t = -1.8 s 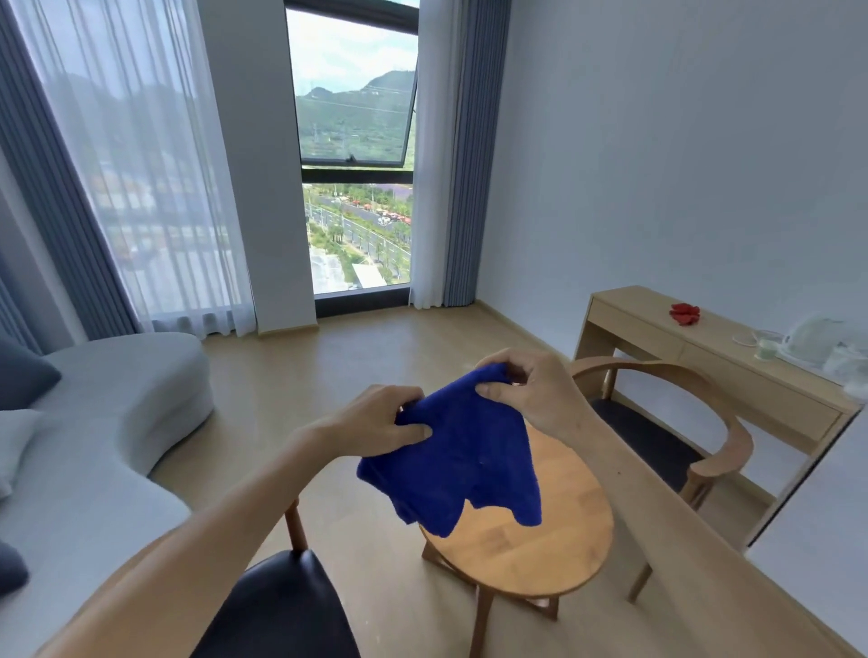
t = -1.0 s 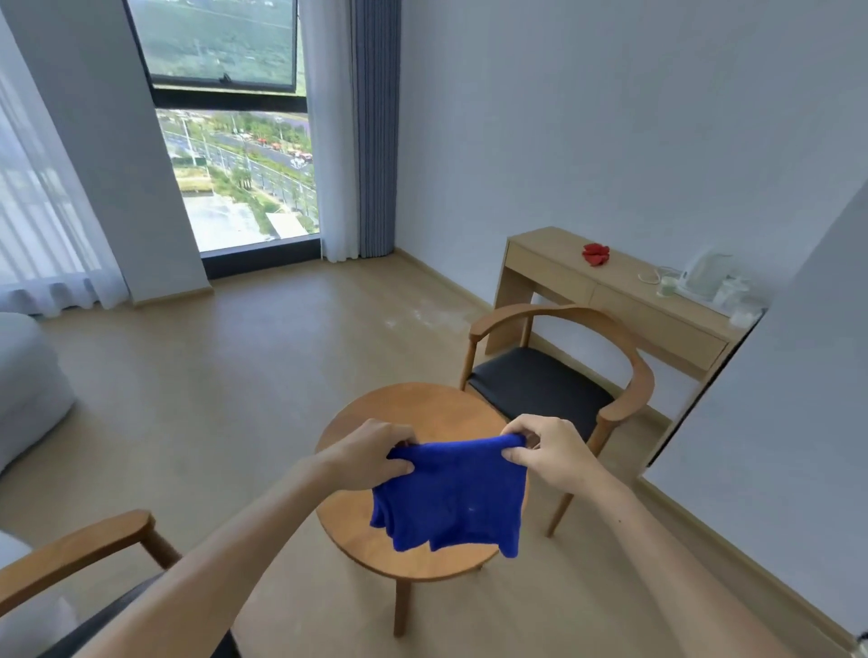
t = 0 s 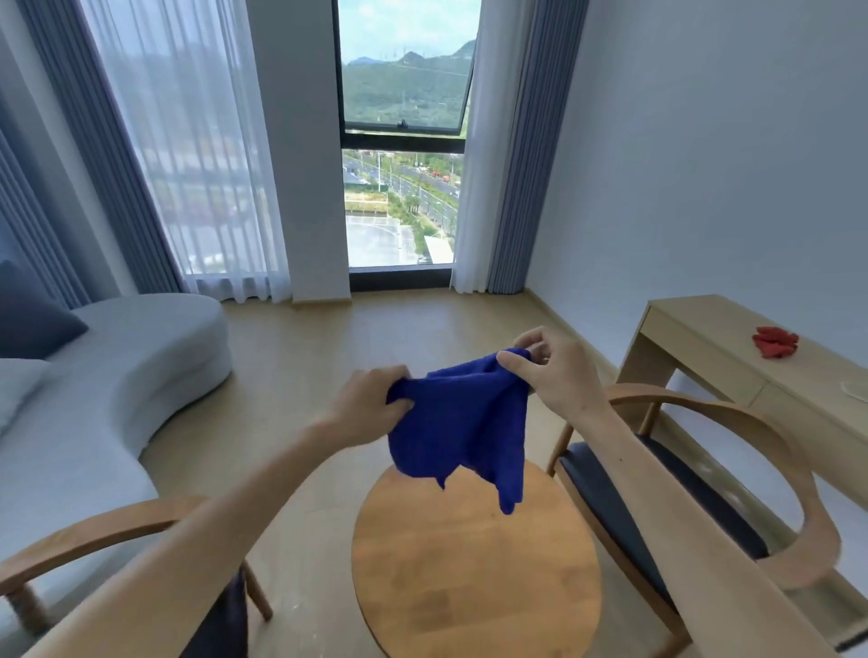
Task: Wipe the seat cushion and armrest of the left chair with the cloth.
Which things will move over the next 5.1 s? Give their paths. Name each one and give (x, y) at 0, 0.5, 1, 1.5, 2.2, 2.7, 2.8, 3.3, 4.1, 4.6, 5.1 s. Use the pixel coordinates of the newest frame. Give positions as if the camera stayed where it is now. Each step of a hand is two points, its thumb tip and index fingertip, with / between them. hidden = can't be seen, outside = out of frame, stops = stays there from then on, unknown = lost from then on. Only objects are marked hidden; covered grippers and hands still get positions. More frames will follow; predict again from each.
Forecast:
blue cloth: (464, 423) (459, 437) (450, 428) (453, 392) (398, 342) (333, 346) (331, 354) (385, 383) (498, 419) (527, 390) (498, 423)
left hand: (404, 401)/(410, 402) (464, 326)/(488, 329) (451, 317)/(467, 309) (460, 286)/(483, 280) (383, 215)/(410, 203) (255, 207)/(276, 196) (224, 230)/(244, 222) (232, 302)/(250, 300) (439, 434)/(456, 416) (406, 391)/(415, 388) (501, 319)/(516, 309)
right hand: (500, 351)/(511, 348) (493, 392)/(488, 385) (449, 360)/(456, 335) (503, 403)/(484, 361) (418, 465)/(409, 424) (425, 413)/(428, 415) (442, 408)/(452, 406) (501, 333)/(491, 351) (487, 292)/(488, 310) (627, 268)/(630, 292) (514, 368)/(521, 386)

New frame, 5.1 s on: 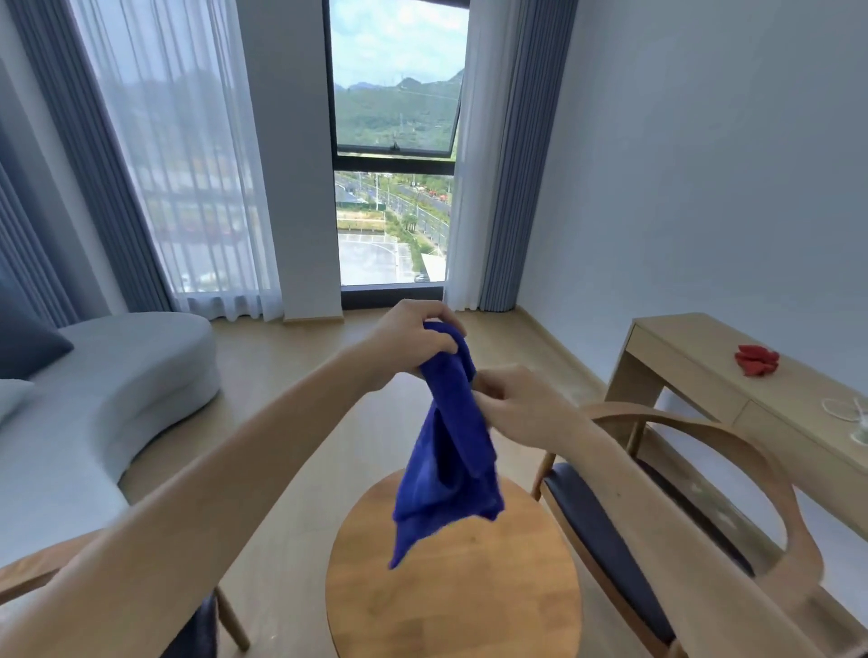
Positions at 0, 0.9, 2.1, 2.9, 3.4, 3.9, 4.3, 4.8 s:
blue cloth: (448, 448) (466, 417) (408, 464) (473, 413) (488, 427) (436, 406) (435, 420) (436, 442)
left hand: (452, 343)/(466, 333) (413, 384)/(425, 360) (450, 349)/(451, 338) (475, 414)/(459, 418) (379, 452)/(384, 455) (325, 330)/(332, 339) (322, 325)/(328, 328) (327, 341)/(332, 330)
right hand: (463, 392)/(472, 410) (503, 304)/(489, 304) (434, 358)/(439, 337) (476, 287)/(483, 288) (567, 269)/(572, 269) (593, 341)/(593, 342) (588, 335)/(587, 332) (584, 350)/(582, 343)

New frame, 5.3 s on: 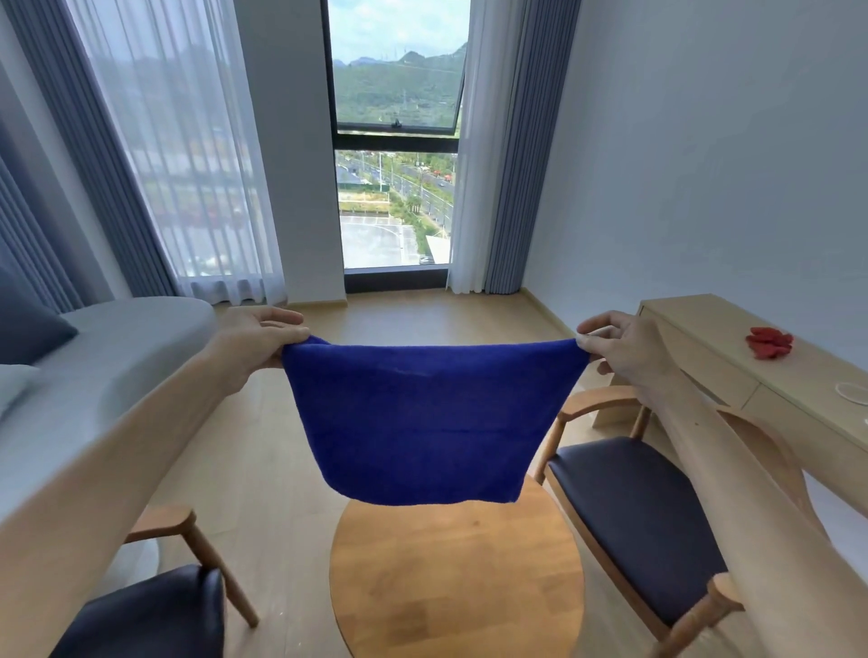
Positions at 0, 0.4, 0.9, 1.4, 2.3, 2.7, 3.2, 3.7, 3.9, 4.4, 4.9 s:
blue cloth: (427, 421) (430, 444) (423, 413) (417, 445) (435, 518) (447, 504) (468, 477) (491, 459) (476, 429) (445, 445) (448, 411)
left hand: (310, 332)/(304, 321) (289, 330)/(295, 324) (293, 328)/(296, 313) (305, 342)/(309, 344) (440, 399)/(437, 405) (426, 390)/(444, 395) (407, 410)/(415, 395) (452, 451)/(446, 445) (402, 377)/(401, 379) (384, 326)/(393, 331) (387, 307)/(398, 311)
right hand: (579, 337)/(578, 331) (581, 345)/(573, 340) (573, 357)/(561, 339) (563, 367)/(561, 365) (456, 387)/(452, 391) (436, 397)/(444, 385) (491, 351)/(477, 345) (516, 350)/(503, 342) (540, 346)/(531, 338) (529, 339)/(522, 331) (544, 323)/(530, 329)

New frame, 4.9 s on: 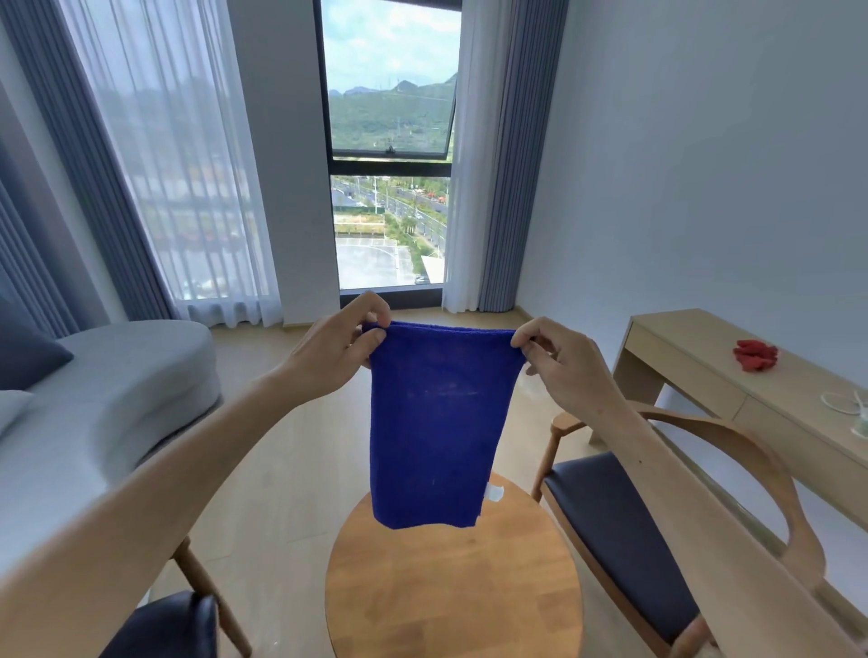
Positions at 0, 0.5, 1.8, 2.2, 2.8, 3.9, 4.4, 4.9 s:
blue cloth: (437, 423) (431, 453) (486, 434) (440, 444) (432, 486) (476, 477) (459, 467) (472, 585)
left hand: (378, 326)/(388, 329) (424, 349)/(433, 339) (358, 445)/(363, 450) (330, 410)/(332, 418) (366, 442)/(364, 445) (416, 488)/(421, 450) (396, 437)/(409, 429) (413, 557)/(422, 549)
right hand: (526, 338)/(513, 344) (492, 387)/(492, 339) (592, 327)/(580, 316) (572, 397)/(561, 393) (505, 433)/(499, 437) (491, 407)/(478, 406) (519, 432)/(509, 428) (519, 540)/(512, 539)

